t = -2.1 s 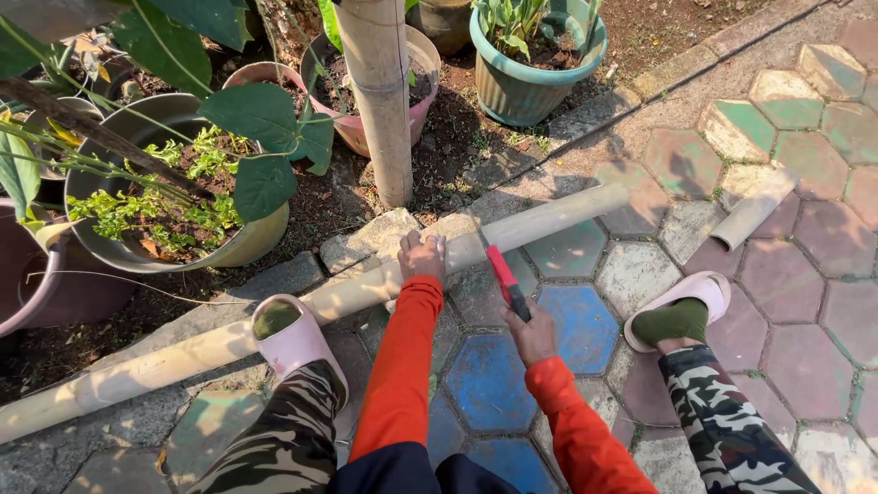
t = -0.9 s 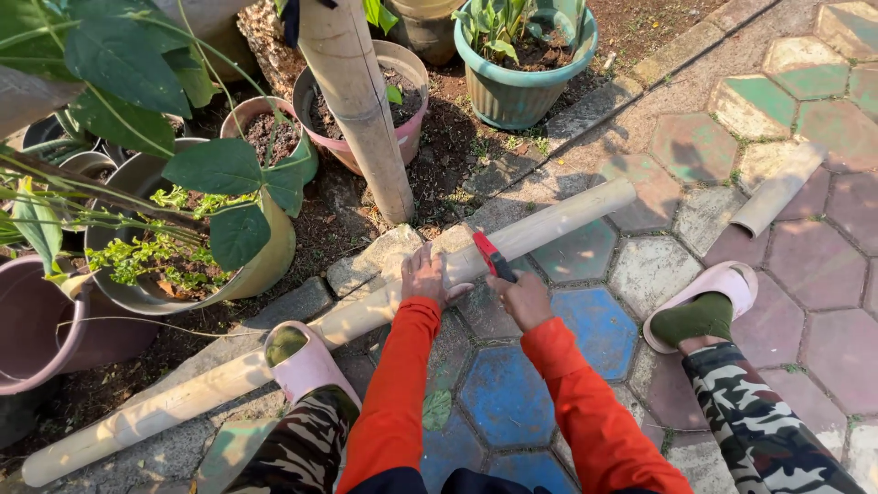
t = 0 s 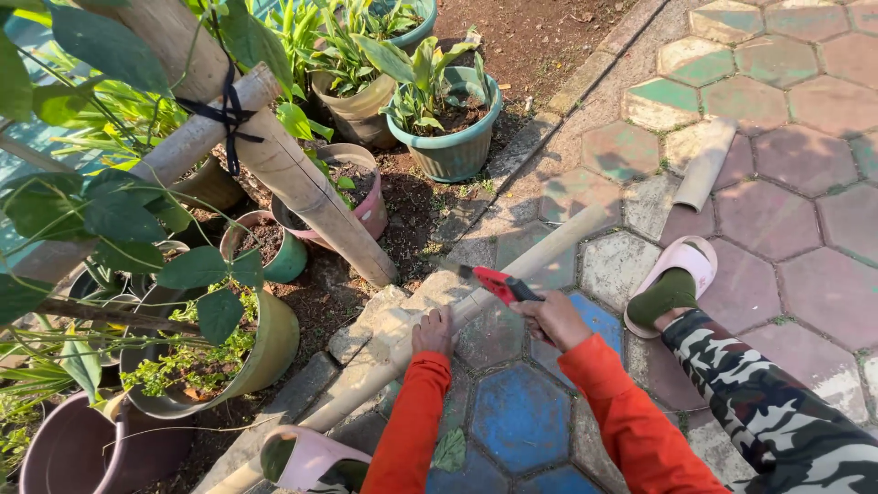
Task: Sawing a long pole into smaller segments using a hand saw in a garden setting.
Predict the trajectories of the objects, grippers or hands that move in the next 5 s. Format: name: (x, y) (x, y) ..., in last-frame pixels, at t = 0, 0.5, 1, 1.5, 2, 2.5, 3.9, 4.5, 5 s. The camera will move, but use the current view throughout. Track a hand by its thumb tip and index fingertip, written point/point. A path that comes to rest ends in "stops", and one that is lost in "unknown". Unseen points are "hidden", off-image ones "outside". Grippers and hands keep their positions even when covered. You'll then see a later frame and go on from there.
long bamboo pole: (412, 343) (349, 342) (348, 388) (365, 397) (371, 393) (356, 424) (571, 248) (512, 237) (501, 243)
red-handled hand saw: (491, 281) (578, 293) (551, 321) stops
left hand: (457, 337)/(445, 309) (429, 301)/(403, 278) (440, 350)/(409, 327) (450, 418)/(402, 412) (370, 410)/(373, 378) (356, 472)/(312, 413) (451, 407)/(431, 372) (394, 376)/(376, 339) (401, 358)/(368, 348)
right hand: (513, 307)/(518, 315) (562, 335)/(585, 332) (409, 360)/(410, 348) (395, 346)/(430, 350) (462, 315)/(489, 326) (471, 317)/(473, 324) (524, 306)/(506, 301) (517, 315)/(521, 309) (548, 376)/(558, 346)

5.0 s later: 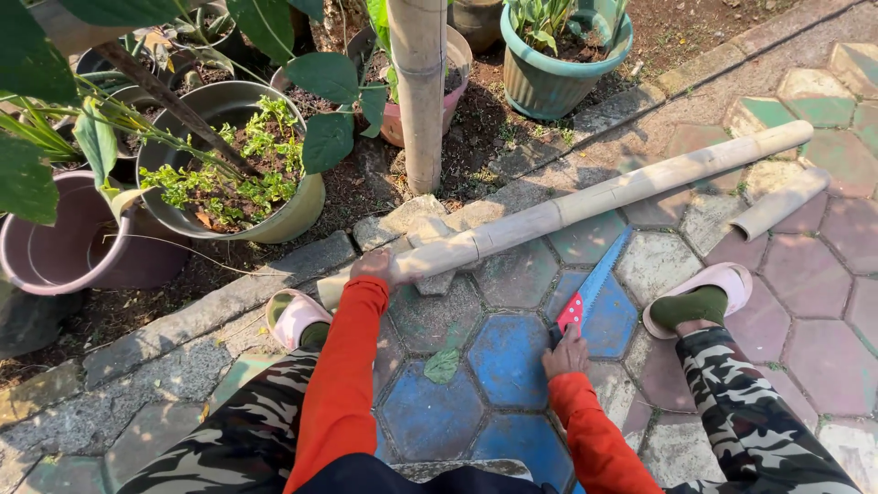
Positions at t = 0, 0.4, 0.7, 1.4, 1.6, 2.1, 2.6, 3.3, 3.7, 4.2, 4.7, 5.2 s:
long bamboo pole: (569, 209) (555, 212) (547, 211) (552, 220) (552, 219) (553, 216) (547, 218) (554, 210) (548, 208) stops
red-handled hand saw: (583, 298) (624, 309) (538, 245) (482, 269) (491, 277) (495, 282) (491, 282) (493, 279) (486, 272) (495, 290) (485, 268) (482, 259)
left hand: (423, 280)/(388, 258) (412, 254)/(383, 267) (404, 260)/(376, 269) (402, 260)/(377, 274) (400, 258)/(374, 275) (399, 252)/(377, 271) (395, 254)/(374, 272) (391, 249)/(370, 270) stops
right hand: (549, 350)/(570, 327) (616, 355)/(643, 347) (551, 311)/(577, 287) (500, 313)/(509, 321) (506, 329)/(514, 330) (510, 330)/(520, 337) (513, 335)/(519, 337) (501, 336)/(510, 340) (497, 328)/(510, 331) (508, 340)/(518, 344) (498, 326)/(506, 322) (497, 324)/(510, 325)

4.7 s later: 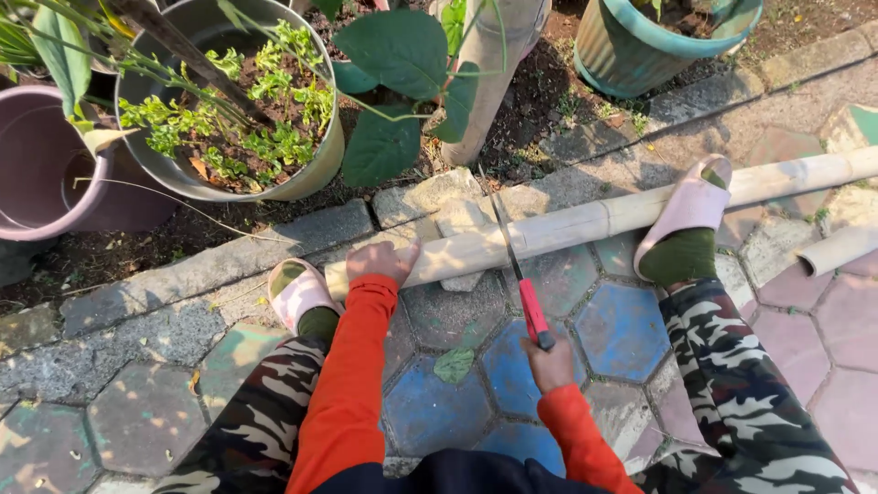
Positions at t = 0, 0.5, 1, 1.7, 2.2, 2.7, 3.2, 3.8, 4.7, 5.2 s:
red-handled hand saw: (524, 281) (525, 273) (527, 278) (531, 287) (527, 279) (524, 286) (522, 269) (522, 291) (519, 273) (515, 260)
left hand: (416, 242)/(390, 256) (416, 241)/(389, 259) (419, 253)/(386, 263) (416, 257)/(390, 264) (420, 250)/(393, 268) (472, 232)/(455, 248) stops
right hand: (525, 339)/(534, 335) (526, 341)/(539, 343) (530, 339)/(542, 339) (542, 346)/(548, 340) (535, 336)/(539, 332) (532, 351)/(540, 344) (527, 334)/(537, 340) (524, 357)/(536, 358) (527, 337)/(536, 341) (524, 324)/(538, 325)

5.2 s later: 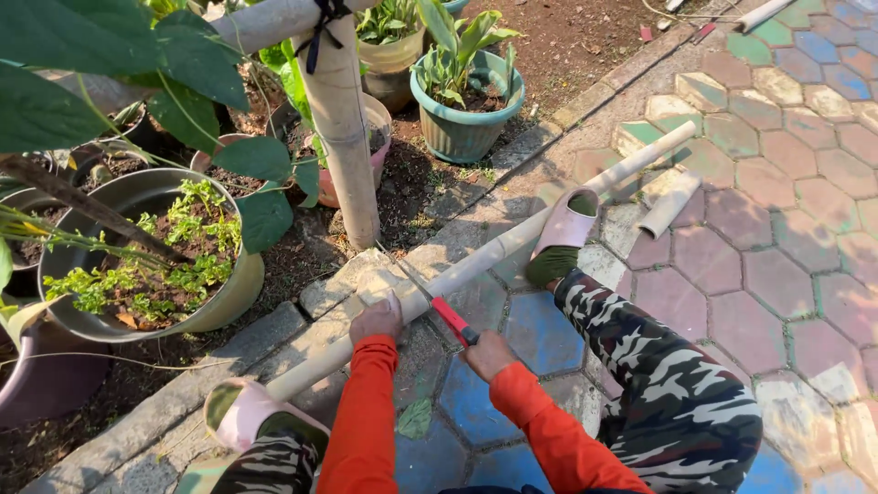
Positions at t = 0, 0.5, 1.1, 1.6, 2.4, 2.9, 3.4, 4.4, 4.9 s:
red-handled hand saw: (438, 303) (435, 308) (443, 325) (445, 326) (453, 336) (423, 305) stops
right hand: (464, 354)/(477, 352) (464, 349)/(469, 350) (460, 374)/(471, 374) (462, 376)/(471, 371) (474, 379)/(483, 370) (446, 347)/(453, 345) (453, 348)/(459, 345) (457, 354)/(468, 353) (455, 348)/(462, 344)

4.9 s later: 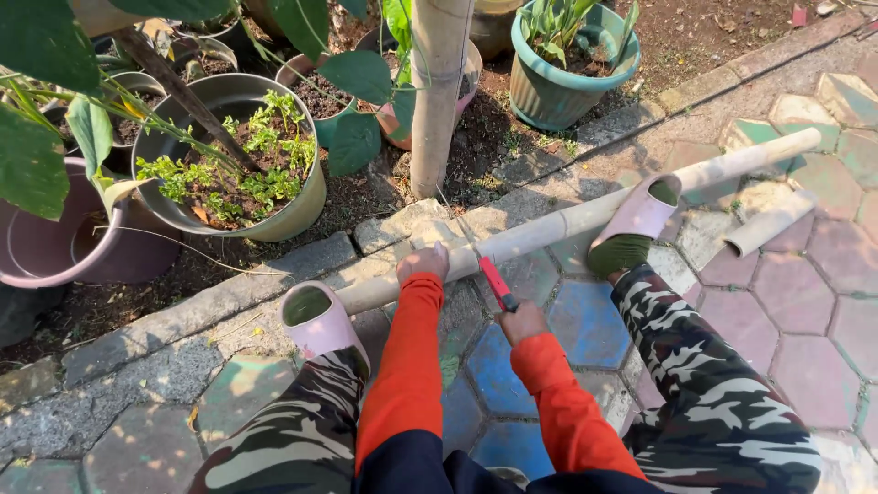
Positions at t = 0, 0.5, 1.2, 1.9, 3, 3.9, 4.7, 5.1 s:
red-handled hand saw: (487, 266) (496, 283) (486, 265) (488, 272) (497, 288) (480, 265) (476, 259) (481, 267)
right hand: (505, 314)/(512, 312) (508, 342)/(518, 334) (499, 318)/(513, 320) (499, 324)/(512, 326) (509, 352)/(520, 342) (495, 319)/(506, 318) (496, 302)/(503, 303) (495, 309)/(505, 309)

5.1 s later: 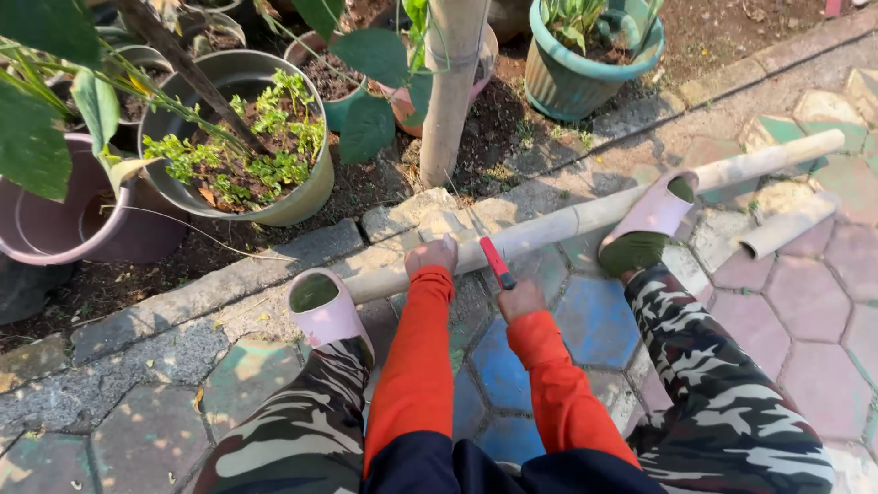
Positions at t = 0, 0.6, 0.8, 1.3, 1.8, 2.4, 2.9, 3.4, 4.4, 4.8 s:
long bamboo pole: (578, 220) (578, 211) (574, 210) (575, 216) (572, 214) (583, 219) (590, 212) (590, 225) (604, 201) (578, 218)
red-handled hand saw: (488, 247) (507, 269) (503, 269) (489, 255) (487, 246) (510, 258) (496, 250) (574, 296) (492, 370) (492, 370)
left hand: (446, 236)/(440, 253) (444, 226)/(439, 246) (443, 233)/(438, 245) (445, 231)/(443, 251) (442, 231)/(437, 250) (452, 238)/(445, 259) (450, 236)/(444, 256) (462, 237)/(451, 254) (418, 282)/(389, 255) (401, 254)/(382, 265)
right hand: (501, 290)/(511, 290) (519, 328)/(528, 318) (513, 323)/(523, 312) (505, 308)/(513, 309) (501, 289)/(513, 289) (518, 308)/(537, 310) (502, 298)/(516, 303) (578, 363)/(587, 361) (547, 258)/(550, 247) (551, 208)/(557, 211)

